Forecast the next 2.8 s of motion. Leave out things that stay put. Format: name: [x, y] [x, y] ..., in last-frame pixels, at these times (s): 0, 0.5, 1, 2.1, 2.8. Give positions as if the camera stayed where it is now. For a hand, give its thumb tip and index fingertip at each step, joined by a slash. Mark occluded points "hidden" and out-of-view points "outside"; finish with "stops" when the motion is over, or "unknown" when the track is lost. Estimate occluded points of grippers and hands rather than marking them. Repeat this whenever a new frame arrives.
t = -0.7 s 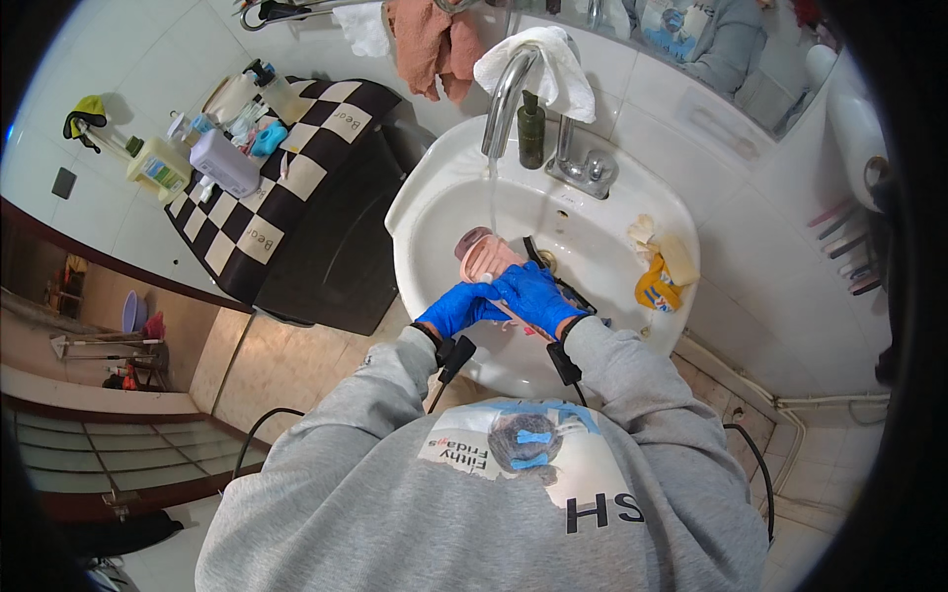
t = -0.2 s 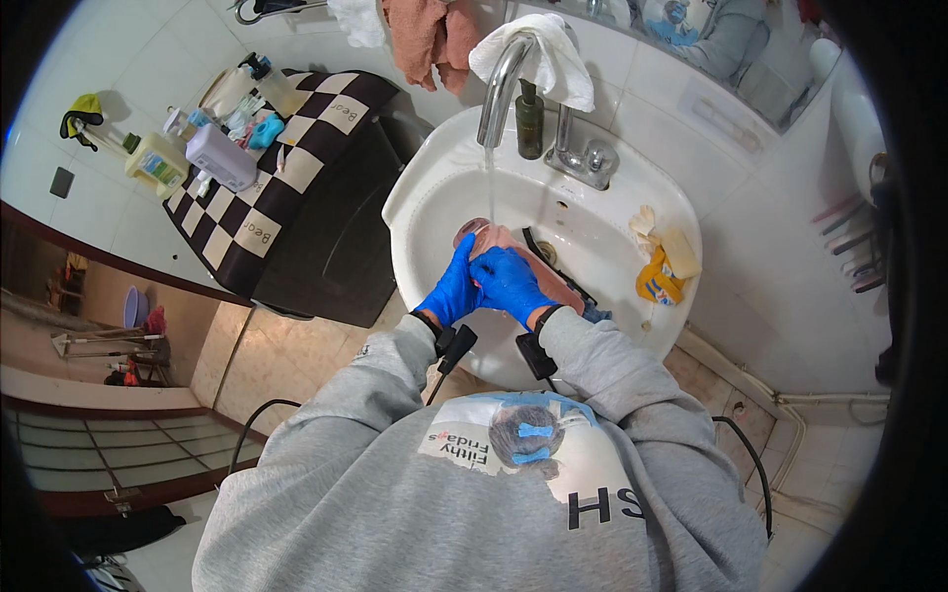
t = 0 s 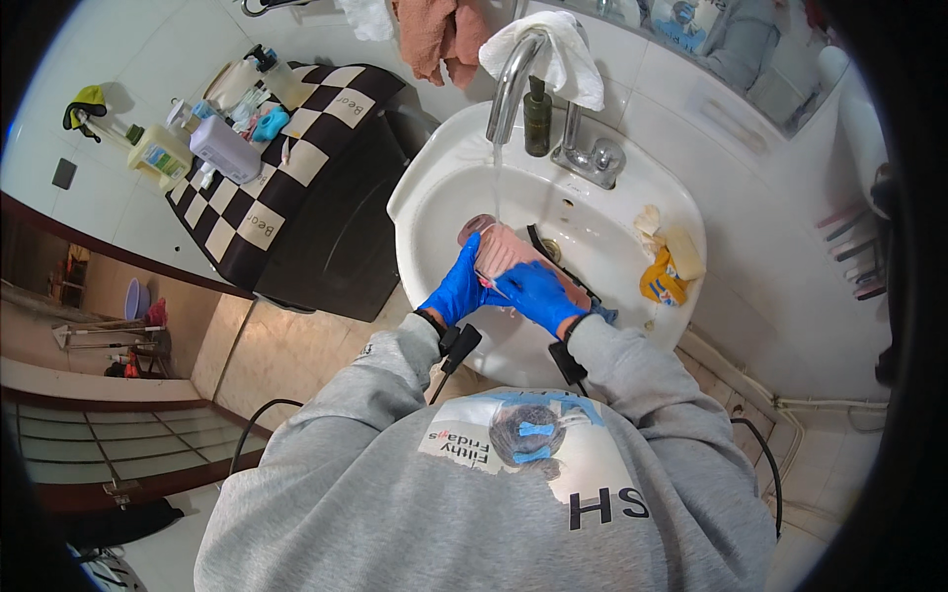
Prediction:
left hand: [478, 239]/[505, 239] [480, 232]/[513, 247] [489, 250]/[496, 233] [477, 248]/[481, 251] [480, 246]/[484, 247]
right hand: [502, 285]/[504, 288] [482, 261]/[483, 269] [536, 308]/[543, 311] [530, 283]/[522, 265] [534, 291]/[534, 270]

